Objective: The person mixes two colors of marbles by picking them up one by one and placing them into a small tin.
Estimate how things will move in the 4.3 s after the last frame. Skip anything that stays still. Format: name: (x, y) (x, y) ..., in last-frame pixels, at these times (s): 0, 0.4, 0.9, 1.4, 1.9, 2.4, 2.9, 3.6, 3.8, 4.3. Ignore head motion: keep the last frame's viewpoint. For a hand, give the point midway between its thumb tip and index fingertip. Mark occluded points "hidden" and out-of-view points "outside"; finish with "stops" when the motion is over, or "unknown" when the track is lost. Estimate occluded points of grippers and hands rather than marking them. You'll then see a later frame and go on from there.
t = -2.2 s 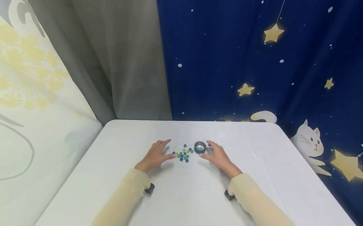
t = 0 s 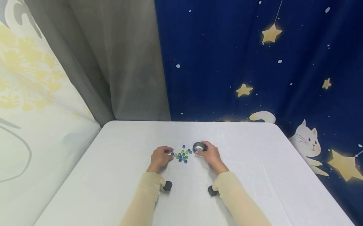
blue glass marble: (172, 154) (172, 153) (172, 154) (172, 151) (174, 148) (177, 147) (181, 145) (186, 144) (188, 144) (191, 145)
left hand: (169, 154) (170, 154) (169, 154) (169, 152) (171, 148) (173, 147) (178, 144) (183, 144) (184, 144) (188, 145)

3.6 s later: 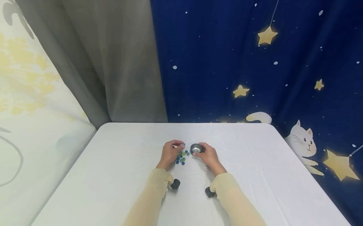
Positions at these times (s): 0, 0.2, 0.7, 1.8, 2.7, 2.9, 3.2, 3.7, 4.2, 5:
blue glass marble: (184, 145) (185, 145) (188, 146) hidden (193, 149) stops
left hand: (180, 145) (182, 145) (185, 146) (190, 145) (178, 146) (177, 147) (177, 149) (174, 149) (172, 149) (169, 156)

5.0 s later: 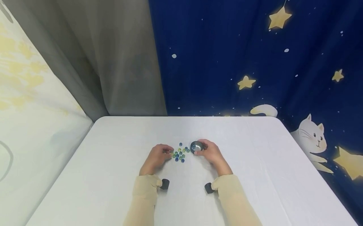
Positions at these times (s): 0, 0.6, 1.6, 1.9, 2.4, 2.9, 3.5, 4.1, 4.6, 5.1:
green glass marble: (172, 153) (172, 153) (183, 145) (185, 145) (187, 146) (190, 145) (192, 146) hidden hidden hidden
left hand: (168, 153) (168, 155) (180, 146) (180, 146) (183, 146) (187, 146) (188, 146) (185, 144) (173, 145) (169, 152)

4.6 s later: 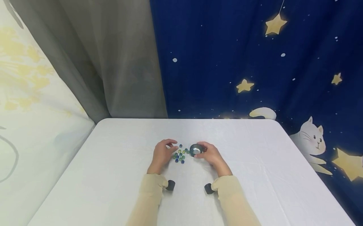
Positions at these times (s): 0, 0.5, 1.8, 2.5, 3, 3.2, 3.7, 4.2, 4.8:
green glass marble: (174, 157) (174, 157) (174, 157) (174, 157) (174, 151) (175, 147) (175, 144) (179, 142) (186, 144)
left hand: (174, 146) (170, 153) (169, 159) (170, 159) (170, 151) (171, 149) (171, 144) (176, 143) (183, 145)

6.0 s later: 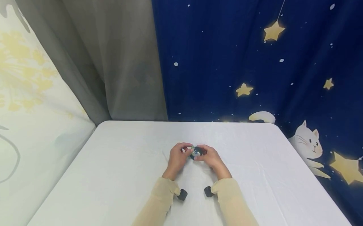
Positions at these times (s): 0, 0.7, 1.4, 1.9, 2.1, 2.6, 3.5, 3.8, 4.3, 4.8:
left hand: (189, 148) (189, 147) (186, 146) (180, 144) (177, 144) (175, 146) (171, 152) (172, 154) stops

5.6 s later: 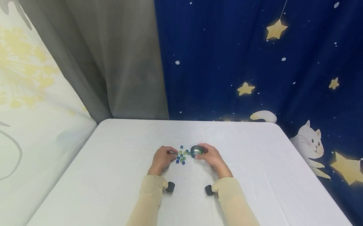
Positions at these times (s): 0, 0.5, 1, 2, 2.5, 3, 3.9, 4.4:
green glass marble: (177, 154) (176, 151) (177, 149) (183, 147) (185, 146) (187, 146) (190, 148) (191, 149)
left hand: (173, 155) (172, 152) (173, 149) (179, 147) (182, 147) (183, 147) (186, 148) (187, 147)

